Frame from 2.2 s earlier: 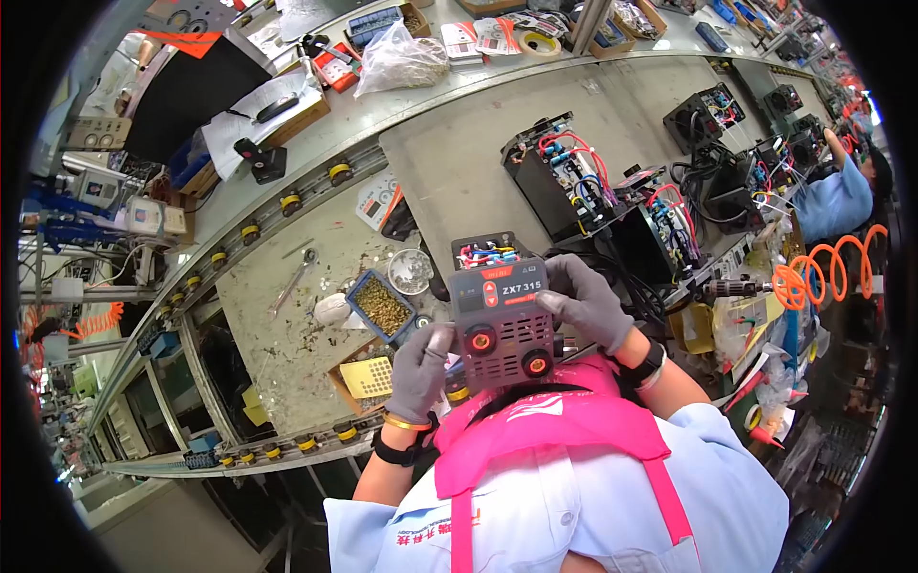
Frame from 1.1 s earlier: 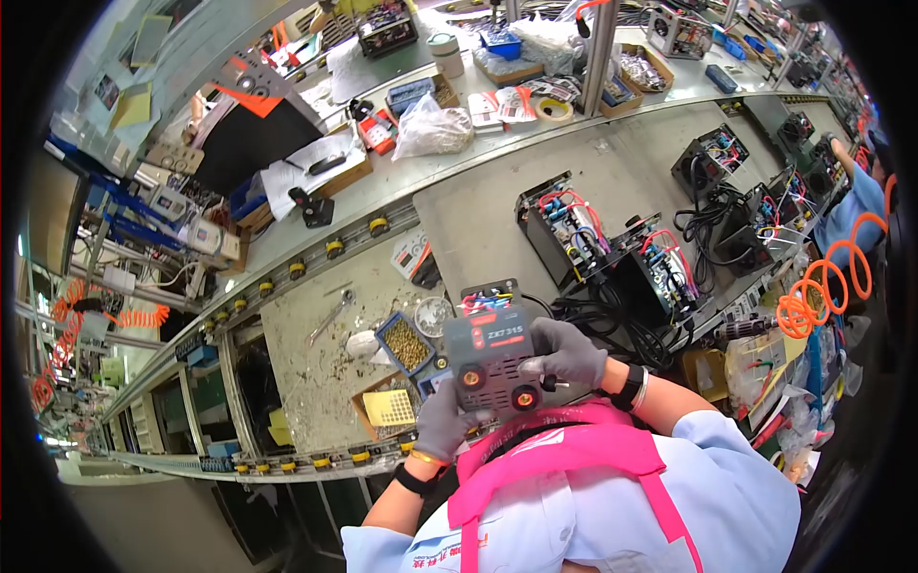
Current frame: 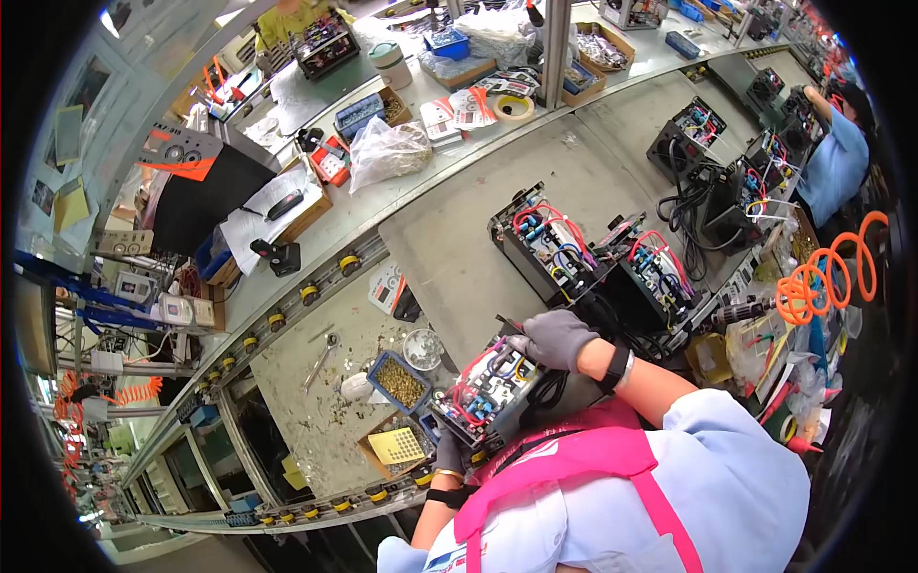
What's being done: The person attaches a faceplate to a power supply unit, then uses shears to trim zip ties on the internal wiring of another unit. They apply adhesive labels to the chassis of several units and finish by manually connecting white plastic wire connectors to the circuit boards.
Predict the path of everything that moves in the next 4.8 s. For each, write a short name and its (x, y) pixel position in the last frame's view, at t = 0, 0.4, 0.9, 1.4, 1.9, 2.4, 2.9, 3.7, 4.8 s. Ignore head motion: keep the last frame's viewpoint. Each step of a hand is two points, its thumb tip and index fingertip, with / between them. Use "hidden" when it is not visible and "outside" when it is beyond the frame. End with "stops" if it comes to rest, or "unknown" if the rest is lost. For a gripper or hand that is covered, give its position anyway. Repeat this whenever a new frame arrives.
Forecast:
black power supply unit with exposed wiring: (495, 393) (514, 399) (489, 281) (481, 284) (485, 283) (485, 283) (459, 311) (241, 462) (179, 476)
black power supply unit with exposed wiring: (641, 278) (641, 278) (641, 278) (641, 278) (624, 234) (609, 232) (573, 268) (296, 459) (212, 468)
gray conveyor pallet board: (502, 258) (502, 258) (502, 258) (502, 258) (502, 258) (536, 298) (503, 316) (293, 471) (207, 465)
left hand: (438, 409)/(461, 401) (438, 401)/(471, 396) (427, 286)/(443, 285) (440, 298)/(441, 295) (472, 354)/(479, 357) (542, 412)/(536, 394) (531, 405)/(519, 388) (382, 513)/(380, 513) (296, 499)/(286, 496)
right hand: (512, 342)/(538, 341) (564, 388)/(567, 369) (521, 348)/(539, 307) (664, 317)/(683, 295) (654, 269)/(643, 274) (642, 264)/(629, 276) (619, 285)/(610, 299) (363, 435)/(367, 447) (418, 472)/(414, 474)

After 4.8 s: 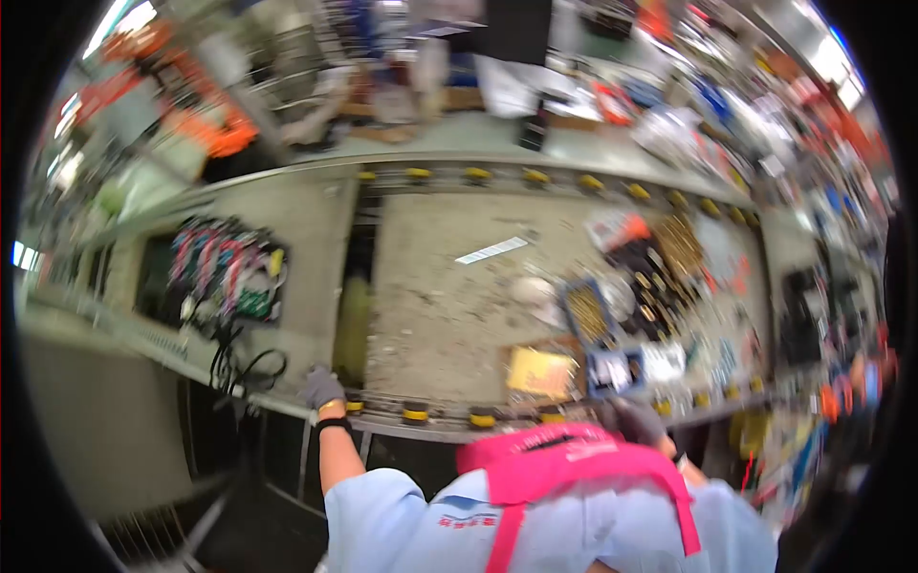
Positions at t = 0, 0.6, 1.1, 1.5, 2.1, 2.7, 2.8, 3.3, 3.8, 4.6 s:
black power supply unit with exposed wiring: (198, 261) (143, 288) (143, 288) (143, 288) hidden hidden hidden hidden hidden hidden
black power supply unit with exposed wiring: (258, 279) (170, 304) (170, 304) (170, 304) hidden hidden hidden hidden hidden hidden
black power supply unit with exposed wiring: (803, 279) (803, 279) (803, 279) (803, 279) (803, 279) (803, 279) (803, 279) (803, 279) (776, 266) (661, 251)
gray conveyor pallet board: (251, 272) (180, 303) (180, 303) (180, 303) hidden hidden hidden hidden hidden hidden
gray conveyor pallet board: (803, 308) (803, 308) (803, 308) (803, 308) (803, 308) (803, 308) (803, 316) (800, 314) (778, 305) (683, 305)
left hand: (332, 379)/(318, 369) (326, 328)/(331, 327) (294, 330)/(310, 321) (406, 360)/(419, 360) (735, 385)/(731, 386) (773, 358)/(771, 359) (774, 361)/(772, 363) (770, 362)/(767, 363) (727, 356)/(726, 349) (592, 376)/(593, 365)
right hand: (619, 401)/(608, 402) (615, 370)/(606, 367) (639, 421)/(628, 416) (655, 429)/(646, 422) (717, 452)/(710, 446) (749, 496)/(747, 492) (753, 499)/(750, 496) (780, 459)/(787, 458) (771, 456)/(769, 459) (786, 450)/(789, 453)

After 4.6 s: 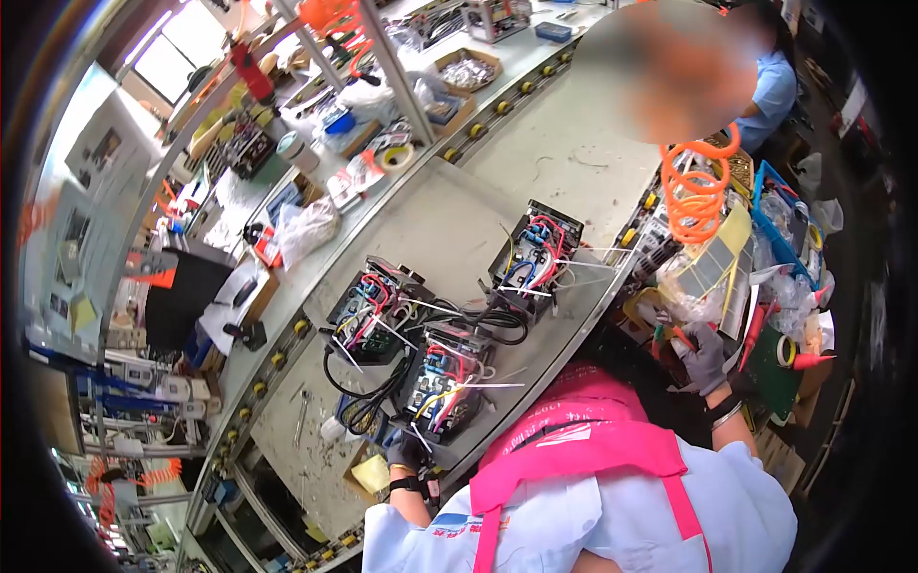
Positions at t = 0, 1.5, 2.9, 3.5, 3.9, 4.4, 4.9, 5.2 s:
black power supply unit with exposed wiring: (376, 311) (349, 342) stops
gray conveyor pallet board: (452, 308) (423, 331) stops
red and green handled shears: (668, 337) (476, 412) (472, 406) (453, 417) (436, 424) (403, 448) (473, 384) (525, 397)
bunch of white zip tie ends: hidden hidden (442, 416) (393, 407) (284, 461) (366, 462) (447, 432) (490, 413)
left hand: (418, 441)/(415, 431) (413, 387)/(407, 377) (438, 438)/(441, 424) (396, 410)/(400, 407) (301, 453)/(305, 446) (365, 458)/(368, 455) (413, 479)/(416, 467) (484, 430)/(480, 412)
right hand: (675, 342)/(686, 338) (487, 436)/(479, 428) (493, 419)/(461, 386) (474, 427)/(438, 403) (452, 436)/(417, 415) (411, 444)/(388, 437) (475, 400)/(446, 377) (535, 407)/(514, 383)

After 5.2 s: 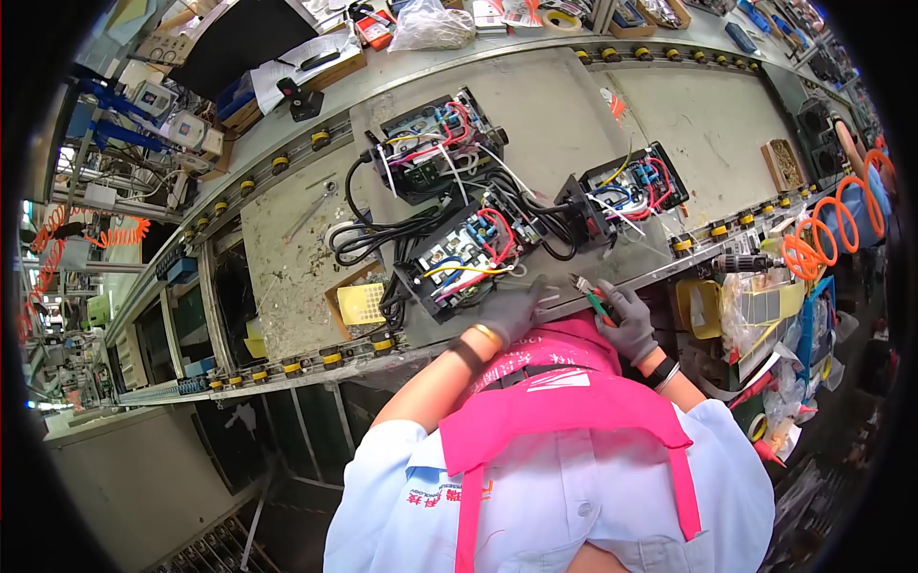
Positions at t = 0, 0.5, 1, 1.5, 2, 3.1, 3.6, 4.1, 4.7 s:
red and green handled shears: (597, 301) (537, 299) (530, 299) (674, 274) (676, 261) (635, 220) (679, 255) hidden hidden
bunch of white zip tie ends: (546, 298) (515, 314) (509, 310) (634, 259) (687, 248) (633, 235) (581, 191) (702, 251) (705, 259)
left hand: (532, 312)/(535, 292) (508, 315)/(512, 303) (507, 315)/(512, 299) (629, 288)/(634, 260) (675, 246)/(677, 231) (618, 229)/(631, 210) (603, 185)/(608, 195) (685, 248)/(691, 227) (690, 251)/(696, 239)
right hand: (600, 316)/(601, 280) (549, 309)/(540, 280) (544, 315)/(536, 289) (666, 291)/(688, 258) (663, 259)/(679, 230) (650, 229)/(640, 200) (677, 275)/(682, 239) (663, 270)/(674, 247) (664, 267)/(677, 248)

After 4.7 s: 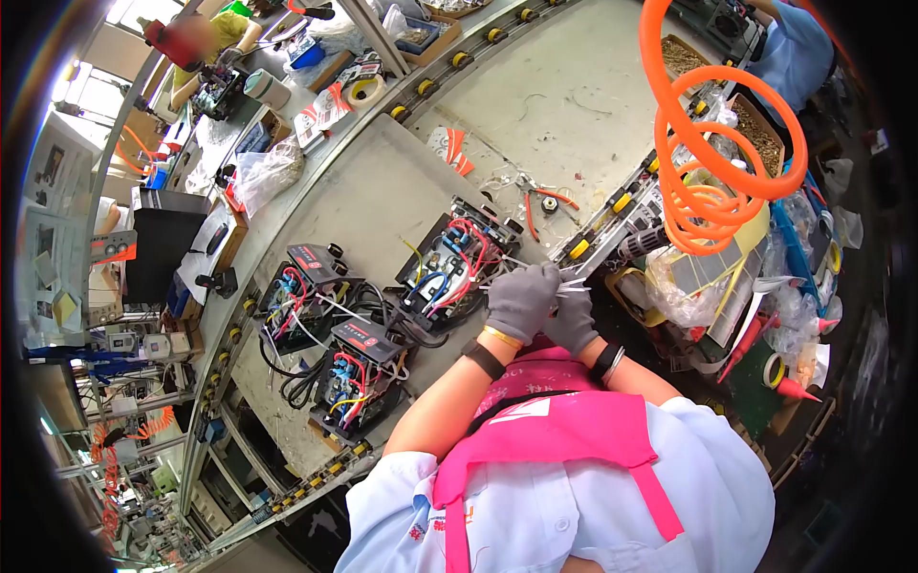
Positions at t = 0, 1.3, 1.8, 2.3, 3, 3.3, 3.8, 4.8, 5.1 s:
red and green handled shears: hidden (561, 286) (519, 301) (522, 303) (368, 260) (231, 262) (273, 307) (253, 317) (252, 318)
bunch of white zip tie ends: (568, 286) hidden (504, 321) (501, 322) (212, 460) (199, 440) (295, 336) (267, 364) (273, 358)
left hand: (544, 290)/(545, 272) (510, 318)/(506, 292) (491, 327)/(498, 300) (488, 328)/(496, 306) (224, 453)/(240, 456) (208, 434)/(222, 425) (299, 327)/(305, 330) (262, 353)/(278, 356) (272, 351)/(286, 357)
right hand: (533, 311)/(539, 284) (567, 307)/(565, 267) (535, 307)/(517, 280) (534, 309)/(515, 286) (404, 271)/(336, 235) (254, 256)/(204, 256) (272, 285)/(260, 298) (254, 300)/(243, 306) (254, 302)/(242, 307)

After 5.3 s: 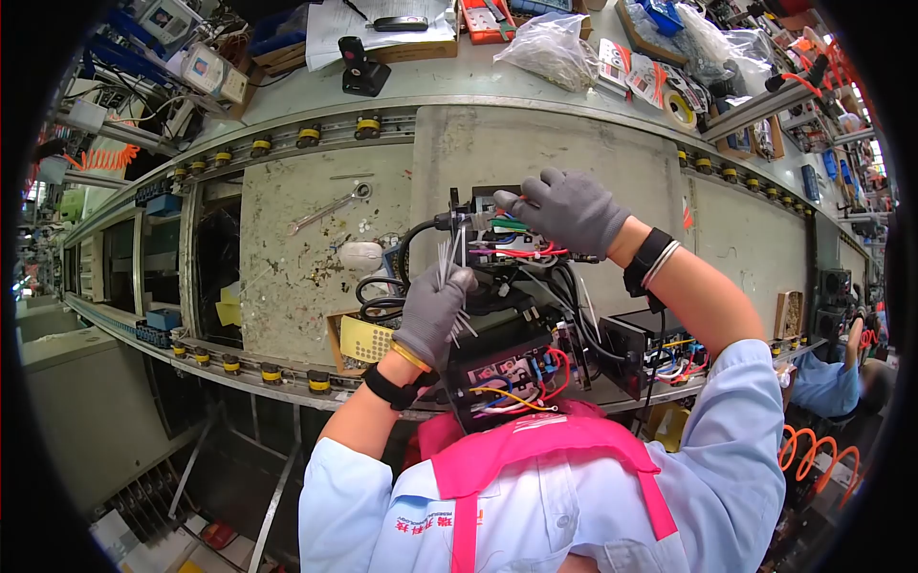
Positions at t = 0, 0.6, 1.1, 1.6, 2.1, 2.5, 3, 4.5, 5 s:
black power supply unit with exposed wiring: (508, 236) (508, 236) (508, 236) (508, 236) (508, 236) (508, 236) (522, 219) (525, 183) (525, 185)
red and green handled shears: (506, 222) (611, 255) (604, 257) (605, 269) (585, 298) (567, 287) (567, 273) (556, 244) (532, 297)
bunch of white zip tie ends: (449, 275) (603, 314) (599, 305) (577, 302) (513, 315) (504, 326) (498, 217) (467, 97) (469, 109)
left hand: (467, 272)/(470, 281) (581, 314)/(587, 292) (569, 305)/(569, 299) (561, 304)/(561, 293) (498, 323)/(506, 307) (482, 334)/(497, 309) (468, 224)/(486, 196) (455, 114)/(450, 106) (453, 125)/(450, 118)
right hand: (528, 212)/(507, 196) (635, 248)/(615, 245) (630, 243)/(615, 247) (630, 266)/(627, 254) (582, 292)/(579, 317) (572, 269)/(561, 304) (571, 264)/(564, 292) (574, 270)/(566, 227) (563, 308)/(547, 278)

